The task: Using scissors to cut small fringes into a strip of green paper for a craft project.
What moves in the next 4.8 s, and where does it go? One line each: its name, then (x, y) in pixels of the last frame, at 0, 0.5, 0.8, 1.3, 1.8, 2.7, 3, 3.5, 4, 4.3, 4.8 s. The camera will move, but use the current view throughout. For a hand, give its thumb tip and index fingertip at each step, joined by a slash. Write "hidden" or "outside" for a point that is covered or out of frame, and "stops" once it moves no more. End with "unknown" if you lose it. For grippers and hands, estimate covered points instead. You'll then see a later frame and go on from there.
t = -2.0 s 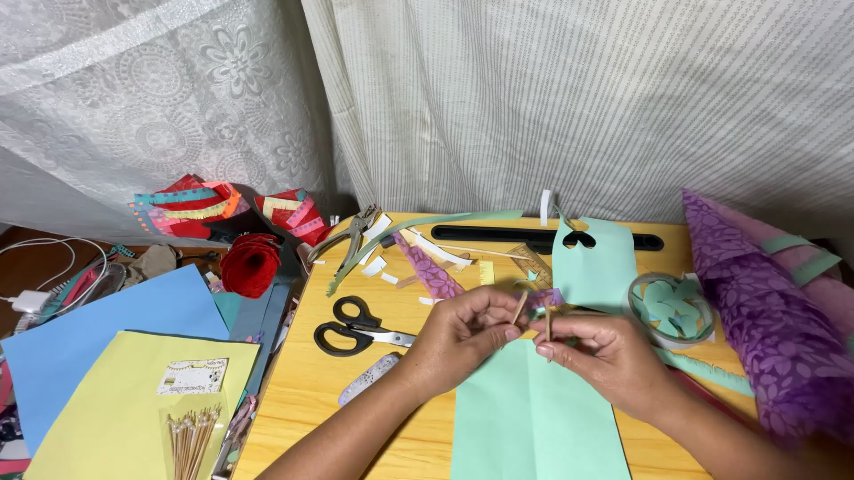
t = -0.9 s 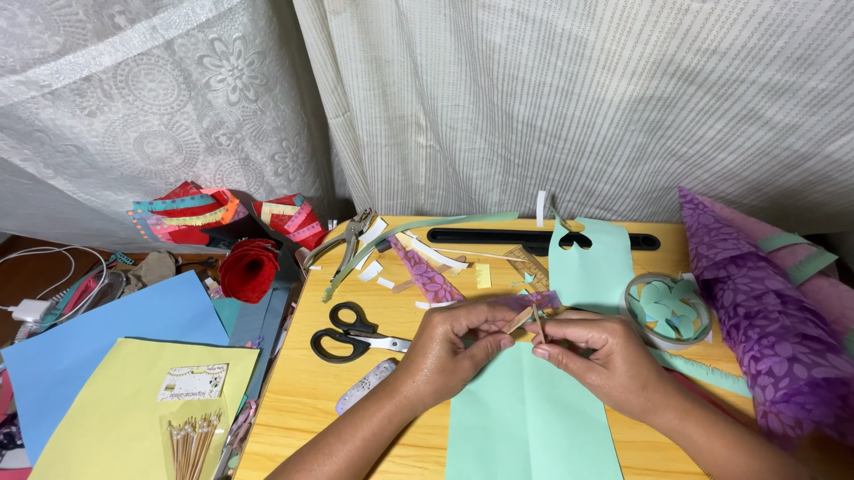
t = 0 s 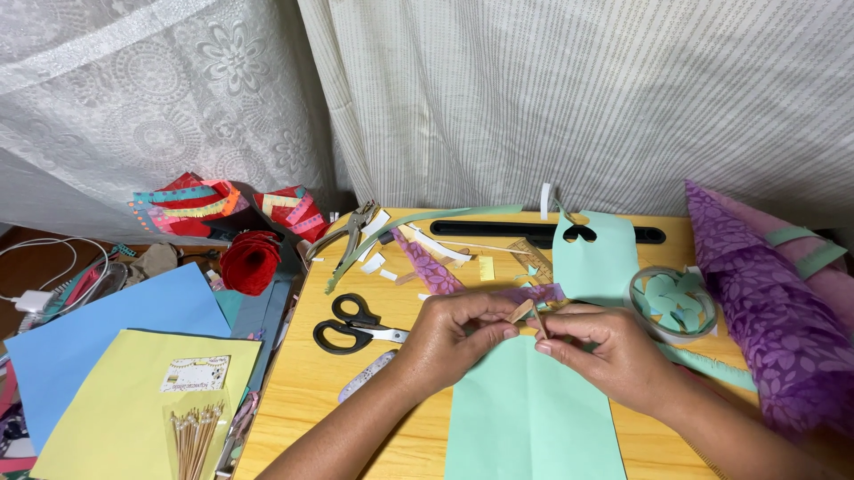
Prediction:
left hand: (517, 332)/(526, 314) (514, 333)/(519, 320) (513, 333)/(522, 321) (512, 334)/(523, 321) (516, 340)/(525, 324) (505, 325)/(514, 308) (510, 331)/(518, 316) (510, 333)/(521, 315) (509, 333)/(518, 317) (510, 332)/(519, 320) (488, 321)/(494, 312)
right hand: (539, 341)/(541, 351) (537, 342)/(543, 355) (537, 342)/(547, 356) (537, 343)/(545, 356) (538, 345)/(543, 342) (536, 318)/(520, 284) (536, 318)/(521, 293) (533, 318)/(520, 295) (532, 320)/(520, 295) (528, 317)/(519, 296) (526, 315)/(521, 295)

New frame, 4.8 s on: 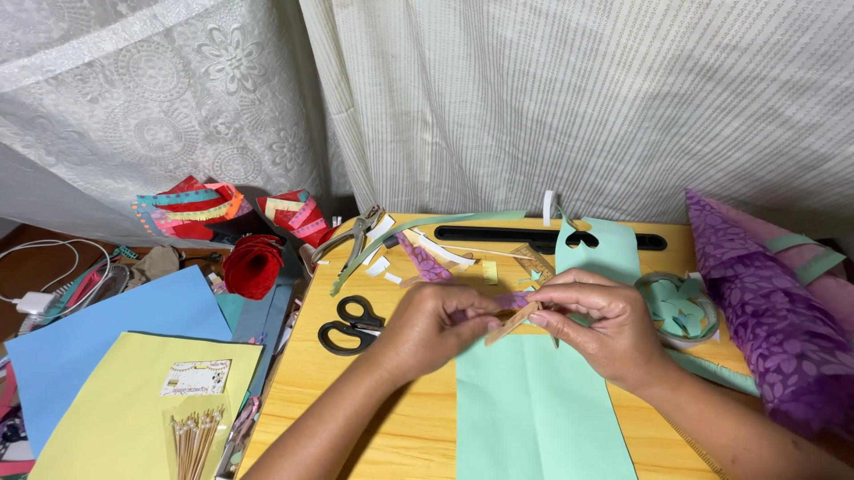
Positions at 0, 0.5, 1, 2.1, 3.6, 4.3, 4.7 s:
left hand: (494, 325)/(500, 316) (459, 338)/(451, 333) (464, 332)/(452, 334) (462, 327)/(457, 330) (488, 319)/(488, 313) (513, 334)/(517, 323) (511, 332)/(517, 322)

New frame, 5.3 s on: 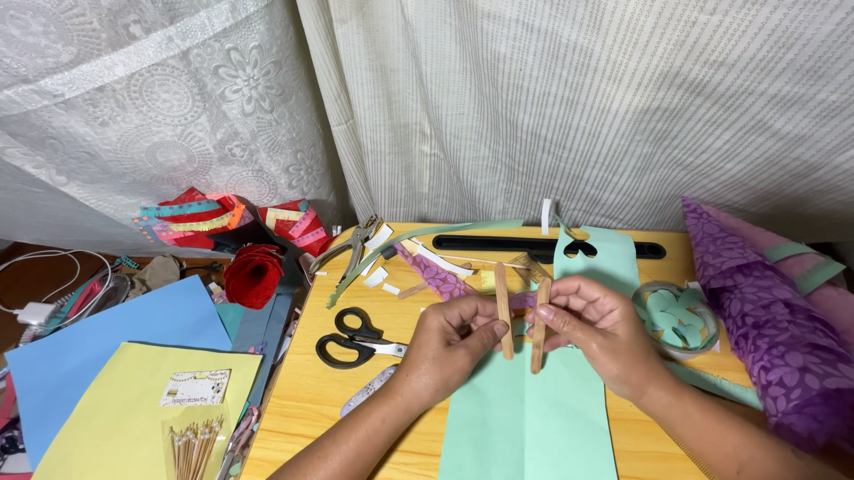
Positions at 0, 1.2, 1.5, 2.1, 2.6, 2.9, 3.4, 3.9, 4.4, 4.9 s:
wooden popsicle stick: (503, 311) (519, 332) (522, 330) (527, 324) (525, 325) (530, 318) (538, 315) (534, 322) (513, 364) (503, 368)
wooden popsicle stick: (540, 325) (531, 333) (532, 331) (537, 325) (535, 327) (541, 319) (549, 318) (545, 323) (525, 363) (514, 367)
left hand: (506, 326)/(515, 320) (515, 345)/(522, 349) (518, 345)/(522, 352) (527, 358)/(523, 368) (527, 360)/(527, 367) (533, 365)/(521, 374) (525, 360)/(529, 368) (531, 367)/(503, 380) (508, 327)/(508, 327) (504, 319)/(502, 326)
right hand: (541, 312)/(536, 306) (529, 333)/(531, 312) (529, 331)/(533, 306) (530, 332)/(521, 327) (524, 338)/(526, 350) (529, 334)/(527, 344) (536, 331)/(535, 338) (531, 335)/(535, 349) (512, 374)/(518, 386) (503, 379)/(509, 390)

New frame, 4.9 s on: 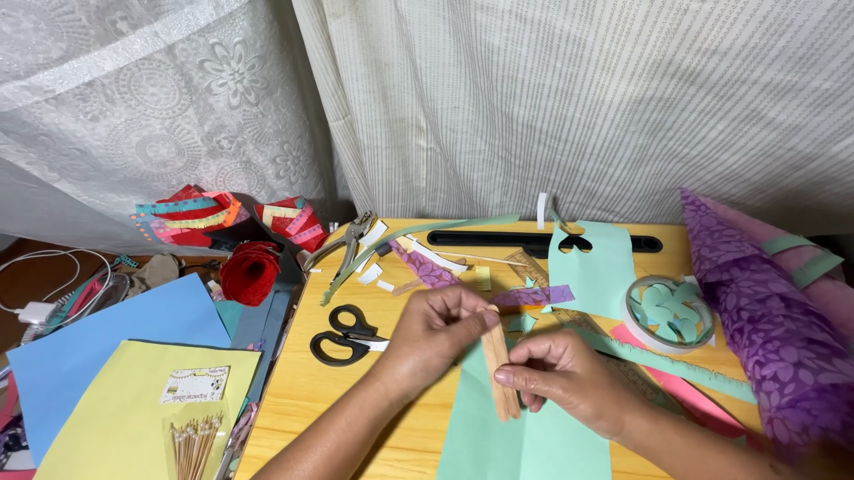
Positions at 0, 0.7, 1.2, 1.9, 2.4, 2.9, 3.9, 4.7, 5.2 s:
wooden popsicle stick: (494, 364) (393, 297) (393, 299) (393, 299) (394, 299) (388, 305) stops
wooden popsicle stick: (504, 363) (402, 298) (403, 299) (403, 299) (403, 300) (399, 305) stops
left hand: (497, 315)/(494, 322) (406, 261)/(404, 260) (404, 265)/(403, 269) (405, 264)/(394, 273) (408, 267)/(397, 269) (360, 222)/(361, 230) (419, 271)/(446, 249) (338, 227)/(343, 216) (387, 262)/(382, 241)
right hand: (496, 375)/(503, 386) (490, 403)/(483, 398) (489, 404)/(482, 399) (490, 403)/(483, 400) (491, 403)/(484, 400) (488, 403)/(481, 398) (487, 404)/(480, 401) (526, 329)/(516, 318) (495, 401)/(485, 393)

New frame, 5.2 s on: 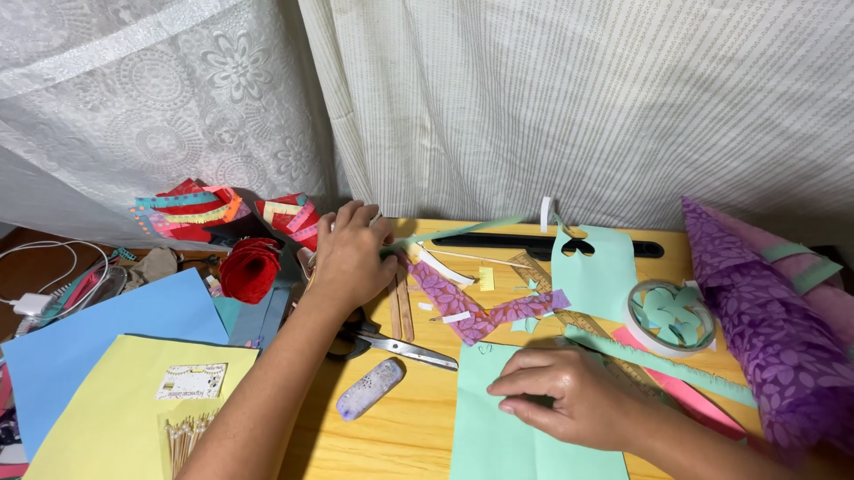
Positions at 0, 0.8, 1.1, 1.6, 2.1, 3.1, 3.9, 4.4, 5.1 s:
long green paper strip: (414, 239) (427, 269) (422, 280) stops
small folded black strip: (392, 267) (394, 288) (415, 291) (452, 298) (518, 327) (525, 342) (516, 331) (530, 352) (525, 348)
left hand: (391, 260)/(386, 239) (392, 262)/(393, 267) (400, 303)/(387, 292) (459, 306)/(443, 300) (517, 336)/(522, 316) (522, 359)/(525, 322) (504, 322)/(498, 311) (518, 335)/(517, 328) (516, 329)/(520, 327)
right hand: (501, 404)/(491, 395) (505, 389)/(492, 384) (505, 390)/(492, 385) (510, 367)/(497, 345) (527, 335)/(520, 310) (529, 336)/(524, 327) (521, 356)/(508, 340) (527, 340)/(529, 333) (526, 340)/(521, 327)

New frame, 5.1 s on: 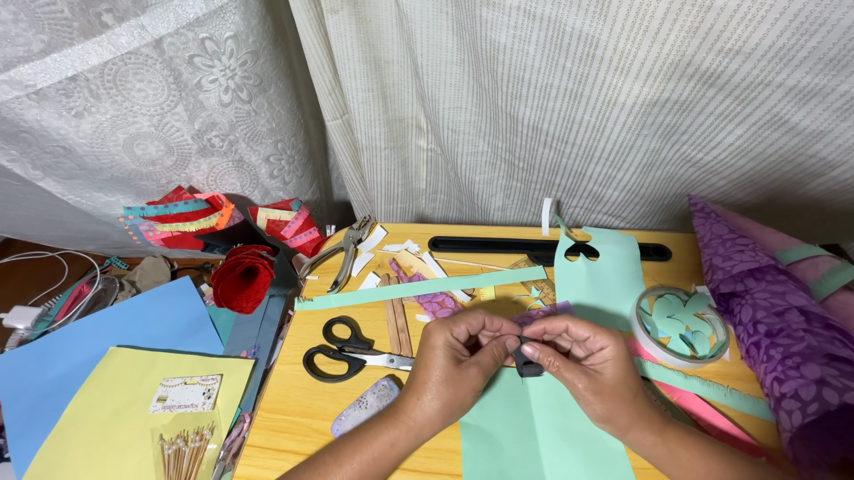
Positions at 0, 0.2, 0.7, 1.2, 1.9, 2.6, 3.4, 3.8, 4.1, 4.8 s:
left hand: (518, 340)/(522, 338) (515, 339)/(519, 343) (511, 341)/(515, 346) (515, 343)/(520, 342) (514, 345)/(519, 342) (516, 346)/(519, 345) (511, 347)/(518, 345) (518, 346)/(519, 346) (516, 350)/(520, 342) (509, 342)/(530, 320)

